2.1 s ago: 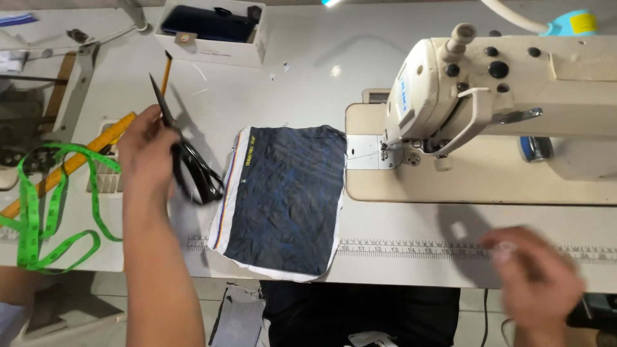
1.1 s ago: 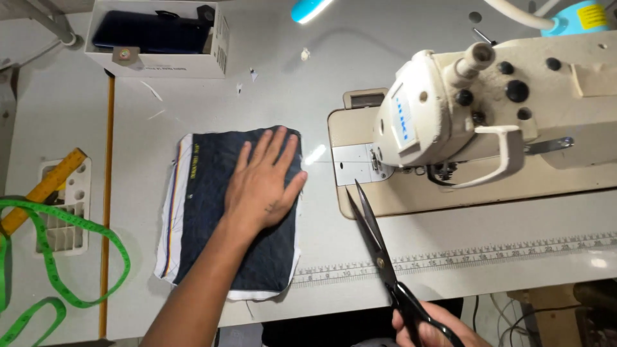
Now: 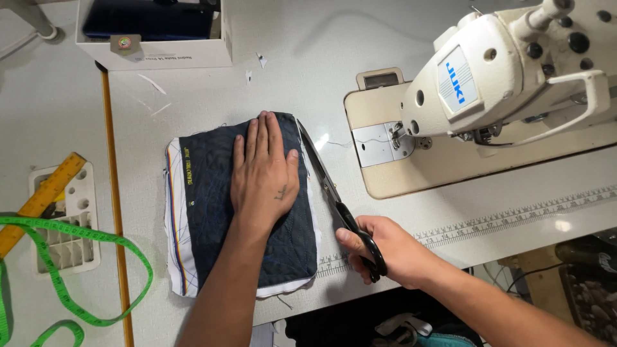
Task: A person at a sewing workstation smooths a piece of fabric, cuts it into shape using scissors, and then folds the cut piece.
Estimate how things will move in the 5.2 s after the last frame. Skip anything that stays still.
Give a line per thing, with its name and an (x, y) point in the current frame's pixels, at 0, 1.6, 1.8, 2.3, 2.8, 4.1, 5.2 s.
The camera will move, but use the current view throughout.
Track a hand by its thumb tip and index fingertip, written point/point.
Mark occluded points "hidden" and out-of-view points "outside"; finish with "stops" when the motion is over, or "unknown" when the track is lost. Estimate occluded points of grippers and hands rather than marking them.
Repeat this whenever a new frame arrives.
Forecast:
large black tailor's scissors: (337, 200) (445, 238) (404, 225) (280, 165) (388, 186) (439, 221) (416, 213)
navy fabric piece with white stitched backing: (241, 204) (252, 247) (252, 248) (242, 284) (273, 275) (243, 196) (240, 202)
left hand: (293, 152)/(270, 115) (308, 219)/(272, 186) (218, 205)/(168, 197) (211, 253)/(206, 225) (294, 197)/(286, 182) (319, 222)/(320, 222) (317, 224)/(315, 223)
right hand: (336, 231)/(357, 247) (521, 238)/(504, 212) (455, 278)/(443, 230) (332, 199)/(326, 170) (425, 238)/(423, 201) (491, 265)/(478, 227) (480, 256)/(460, 218)

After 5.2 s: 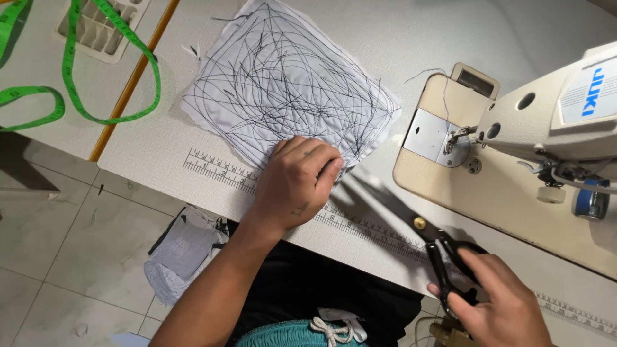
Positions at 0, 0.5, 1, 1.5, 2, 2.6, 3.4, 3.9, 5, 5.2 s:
large black tailor's scissors: (420, 224) (414, 223) (416, 223) (414, 224) (405, 202) (331, 158) (310, 137) (315, 141) (427, 198) (446, 202)
navy fabric piece with white stitched backing: (287, 92) (288, 93) (288, 100) (297, 111) (310, 157) (312, 147) (315, 145) (317, 147) (302, 152) (301, 151)
left hand: (338, 163)/(337, 162) (344, 170)/(342, 168) (350, 278)/(328, 279) (280, 149)/(253, 107) (231, 117)/(213, 94) (219, 105)/(222, 102) (205, 103)/(213, 103) (183, 102)/(189, 112) (376, 118)/(389, 106) (381, 128)/(381, 123)
right hand: (453, 294)/(459, 251) (451, 293)/(458, 250) (450, 289)/(443, 253) (444, 290)/(436, 260) (408, 267)/(430, 243) (354, 229)/(376, 185) (347, 203)/(356, 168) (351, 207)/(357, 177) (421, 260)/(445, 241) (433, 263)/(451, 247)

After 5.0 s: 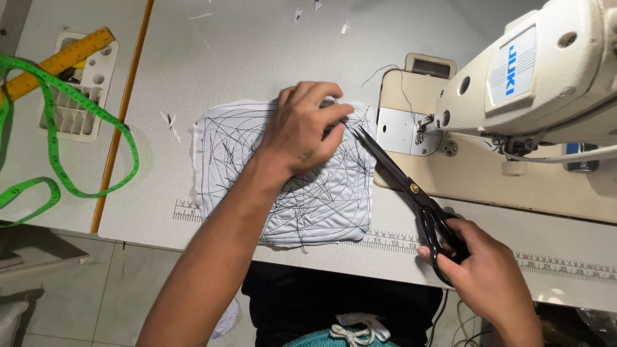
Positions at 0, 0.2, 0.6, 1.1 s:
large black tailor's scissors: (414, 188) (433, 187) (426, 185) (427, 190)
navy fabric piece with white stitched backing: (284, 173) (284, 172) (269, 164) (297, 12)
left hand: (341, 127)/(351, 111) (350, 134)/(350, 128) (285, 127)/(278, 119) (196, 25)/outside
right hand: (420, 251)/(443, 225) (433, 251)/(449, 230) (433, 250)/(450, 224) (432, 257)/(452, 225)

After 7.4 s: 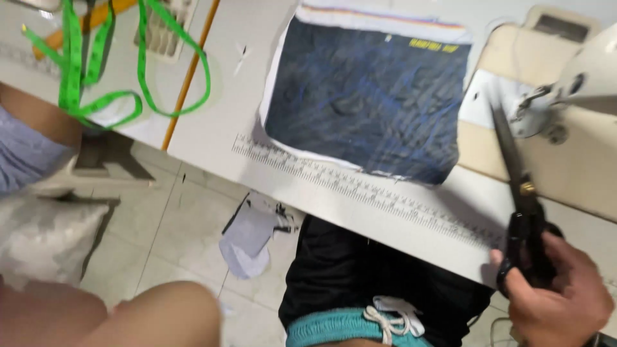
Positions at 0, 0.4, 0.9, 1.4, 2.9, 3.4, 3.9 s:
large black tailor's scissors: (525, 191) (512, 184) (480, 169) (477, 176) (481, 158) (418, 95) hidden
navy fabric piece with white stitched backing: (366, 96) (370, 117) (368, 162) (368, 163) (369, 130) (373, 110) (354, 89)
right hand: (500, 249)/(536, 237) (495, 250)/(527, 230) (470, 237)/(493, 209) (478, 246)/(477, 215) (467, 229)/(486, 201) (427, 140)/(424, 146) unknown

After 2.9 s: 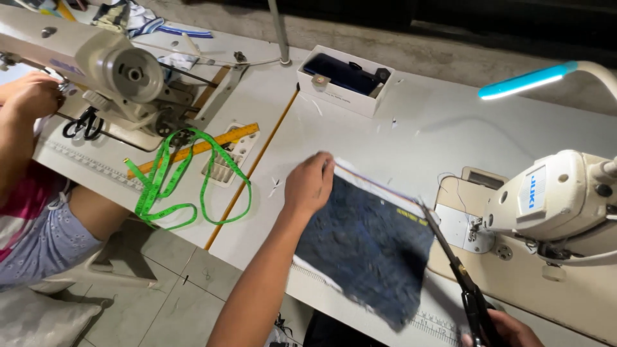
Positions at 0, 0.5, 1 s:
large black tailor's scissors: (460, 270) (398, 218) hidden
navy fabric piece with white stitched backing: (364, 241) (367, 226) (352, 212)
left hand: (333, 166)/(331, 161) (371, 123)/(378, 139) (389, 138)/(420, 143)
right hand: (461, 340)/(473, 311) (409, 252)/(408, 257) unknown

